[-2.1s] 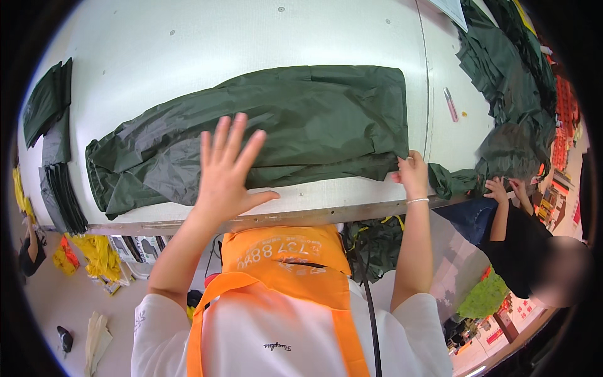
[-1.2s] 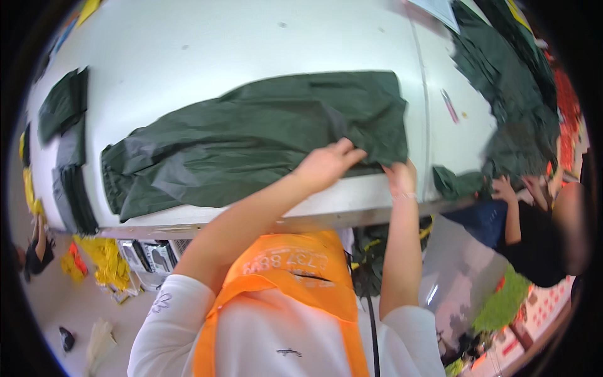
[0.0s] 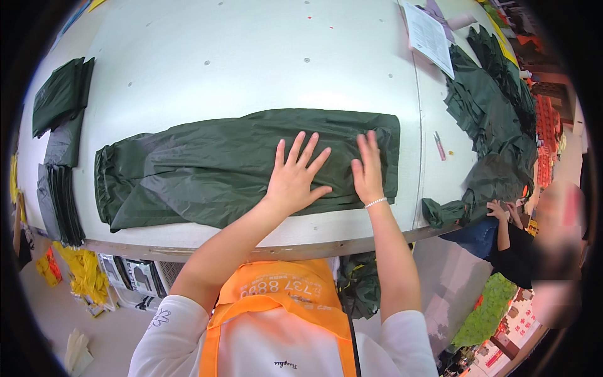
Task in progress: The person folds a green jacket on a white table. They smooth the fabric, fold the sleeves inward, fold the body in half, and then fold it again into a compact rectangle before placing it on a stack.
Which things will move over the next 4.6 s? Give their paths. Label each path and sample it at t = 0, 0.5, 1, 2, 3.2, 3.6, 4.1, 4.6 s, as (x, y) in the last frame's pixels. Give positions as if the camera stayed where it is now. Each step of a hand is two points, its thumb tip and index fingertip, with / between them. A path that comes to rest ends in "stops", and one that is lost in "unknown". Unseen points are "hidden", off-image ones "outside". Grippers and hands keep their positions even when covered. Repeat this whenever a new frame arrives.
dark green jacket: (254, 165) (267, 166) (236, 170) (215, 175) (189, 180) (172, 178) (162, 173) (173, 187)
left hand: (324, 188)/(325, 148) (327, 189)/(328, 151) (228, 147)/(243, 148) (208, 157)/(221, 158) (231, 190)/(206, 148) (212, 180)/(195, 151) (180, 178)/(165, 138) (221, 201)/(210, 153)
right hand: (353, 161)/(363, 140) (375, 169)/(389, 158) (243, 185)/(263, 151) (316, 190)/(313, 193) (247, 157)/(253, 129) (227, 157)/(221, 126) (222, 180)/(213, 151) (81, 77)/(89, 79)

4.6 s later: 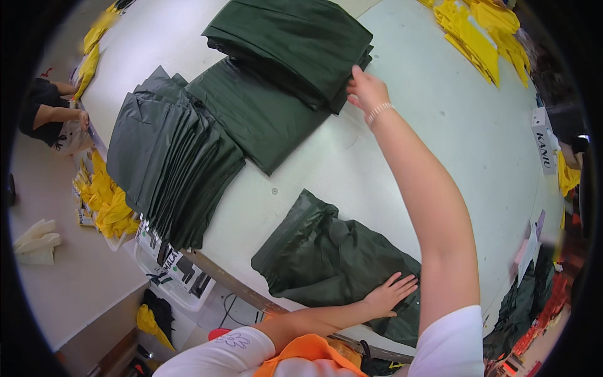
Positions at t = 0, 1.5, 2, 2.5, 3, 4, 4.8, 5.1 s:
dark green jacket: (344, 269) (367, 286) (368, 286) (417, 294) (421, 300) (400, 321) (389, 286) (381, 286)
folded green rain pants: (287, 45) (424, 321) (419, 314) hidden hidden hidden hidden hidden
left hand: (395, 315)/(415, 285) (343, 244)/(337, 219) (290, 276)/(289, 260) (400, 335)/(407, 334) (392, 334)/(408, 321) (377, 347)/(360, 328) (365, 320)/(370, 306) (297, 295)/(298, 286)
right hand: (353, 71)/(350, 80) (436, 311)/(457, 299) (409, 310)/(423, 295) (442, 300)/(440, 287) (444, 303)/(449, 292) (416, 331)/(435, 313) (351, 315)/(381, 292) (356, 310)/(379, 288)

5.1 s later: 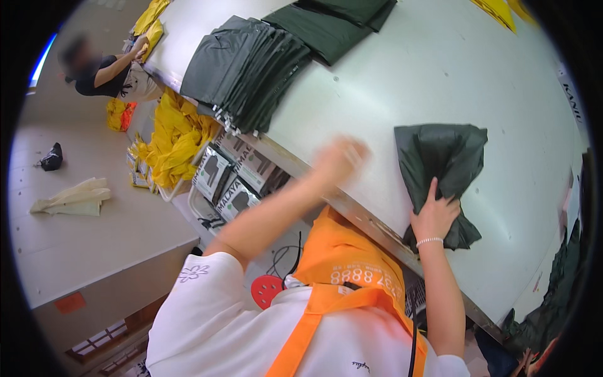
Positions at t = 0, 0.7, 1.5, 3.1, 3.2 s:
dark green jacket: (439, 177) (438, 175) (474, 297) (450, 242) (452, 243)
flat green storage pouch: (219, 66) (217, 60) (446, 180) (484, 183) (487, 188)
left hand: (357, 162)/(358, 155) (243, 71)/(242, 67) (434, 211)/(437, 207) (418, 190)/(411, 193) (420, 191)/(413, 194)
right hand: (416, 210)/(437, 179) (420, 208)/(438, 179) (455, 314)/(463, 304) (435, 271)/(448, 252) (437, 272)/(450, 254)

